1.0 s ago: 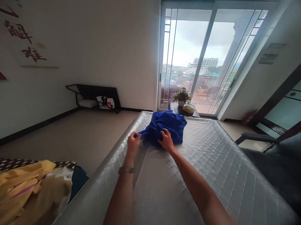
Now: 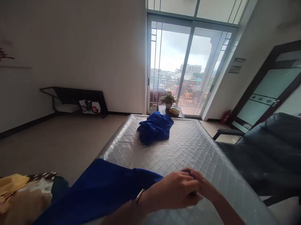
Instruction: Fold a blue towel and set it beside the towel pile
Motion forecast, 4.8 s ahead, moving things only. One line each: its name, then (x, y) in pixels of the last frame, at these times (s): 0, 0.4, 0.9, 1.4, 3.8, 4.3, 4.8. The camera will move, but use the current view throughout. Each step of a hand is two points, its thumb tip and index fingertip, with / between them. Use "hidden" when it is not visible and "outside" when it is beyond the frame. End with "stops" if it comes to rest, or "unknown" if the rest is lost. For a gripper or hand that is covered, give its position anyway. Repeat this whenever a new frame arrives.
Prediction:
blue towel with white tag: (103, 189) (120, 206) (153, 204) (171, 218) (172, 148) (166, 172) (167, 180)
left hand: (202, 200)/(193, 198) outside outside/(205, 207) (148, 223)/(148, 214) (79, 146)/(83, 136) (103, 199)/(108, 193) (96, 215)/(101, 207)
right hand: (190, 170)/(181, 172) (203, 219)/(199, 220) (238, 204)/(226, 196) outside (287, 150)/(278, 145) (235, 197)/(229, 193) (252, 218)/(244, 211)

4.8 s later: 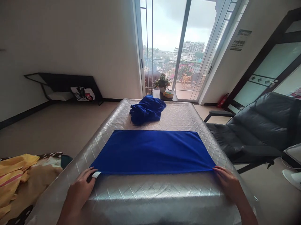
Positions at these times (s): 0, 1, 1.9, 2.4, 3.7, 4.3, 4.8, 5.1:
left hand: (93, 174)/(98, 170) (98, 168)/(105, 161) (146, 137)/(146, 131) (123, 136)/(121, 130) stops
right hand: (216, 173)/(212, 170) (200, 158)/(197, 158) (158, 138)/(160, 133) (189, 138)/(191, 133) (162, 139)/(165, 133) (192, 137)/(195, 133) (176, 136)/(176, 132) (153, 139)/(155, 133)

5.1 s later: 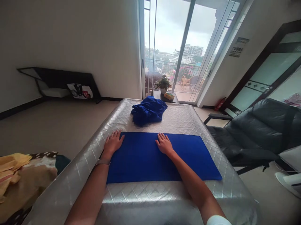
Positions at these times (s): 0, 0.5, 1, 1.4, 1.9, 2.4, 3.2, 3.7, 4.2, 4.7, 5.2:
right hand: (156, 140)/(157, 134) (189, 141)/(191, 136) (194, 140)/(196, 136) (194, 140)/(196, 136) (194, 140)/(196, 136) (187, 139)/(189, 134) (190, 140)/(194, 135) unknown

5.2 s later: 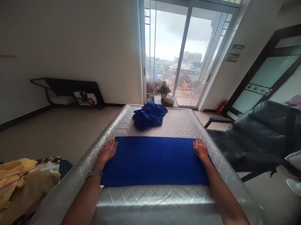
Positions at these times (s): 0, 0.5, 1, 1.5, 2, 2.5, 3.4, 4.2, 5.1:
left hand: (116, 144)/(114, 140) (116, 145)/(113, 140) (116, 145)/(113, 140) (135, 139)/(132, 137) (142, 142)/(140, 136) (121, 141)/(117, 136) (114, 158)/(110, 151) (155, 168)/(152, 156) unknown
right hand: (193, 143)/(197, 139) (158, 145)/(160, 139) (191, 144)/(193, 140) (195, 144)/(198, 140) (195, 144)/(198, 140) (196, 144)/(198, 139) (194, 156)/(199, 150) (166, 166)/(168, 156) (204, 169)/(206, 161)

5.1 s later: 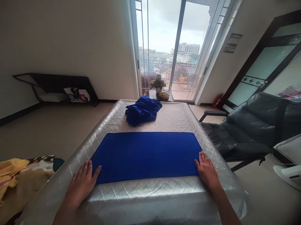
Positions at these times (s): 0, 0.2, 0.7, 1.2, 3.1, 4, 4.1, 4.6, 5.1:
right hand: (195, 161)/(198, 153) (176, 161)/(178, 152) (162, 168)/(164, 157) (197, 163)/(202, 156) (186, 164)/(184, 160) (157, 155)/(160, 145) (164, 154)/(168, 145) (194, 157)/(198, 149) (169, 151)/(171, 143)

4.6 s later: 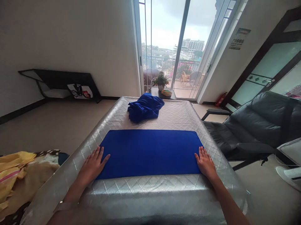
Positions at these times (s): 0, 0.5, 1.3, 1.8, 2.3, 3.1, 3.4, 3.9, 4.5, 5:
left hand: (107, 158)/(103, 148) (138, 150)/(136, 141) (111, 152)/(105, 143) (139, 141)/(136, 133) (154, 137)/(152, 131) (118, 133)/(114, 129) stops
right hand: (196, 155)/(200, 148) (171, 148)/(173, 141) (193, 148)/(197, 142) (169, 139)/(170, 134) (156, 137)/(157, 131) (191, 136)/(193, 131) (191, 136)/(193, 131) (192, 136)/(193, 131) (149, 139)/(151, 132) (188, 136)/(191, 131)

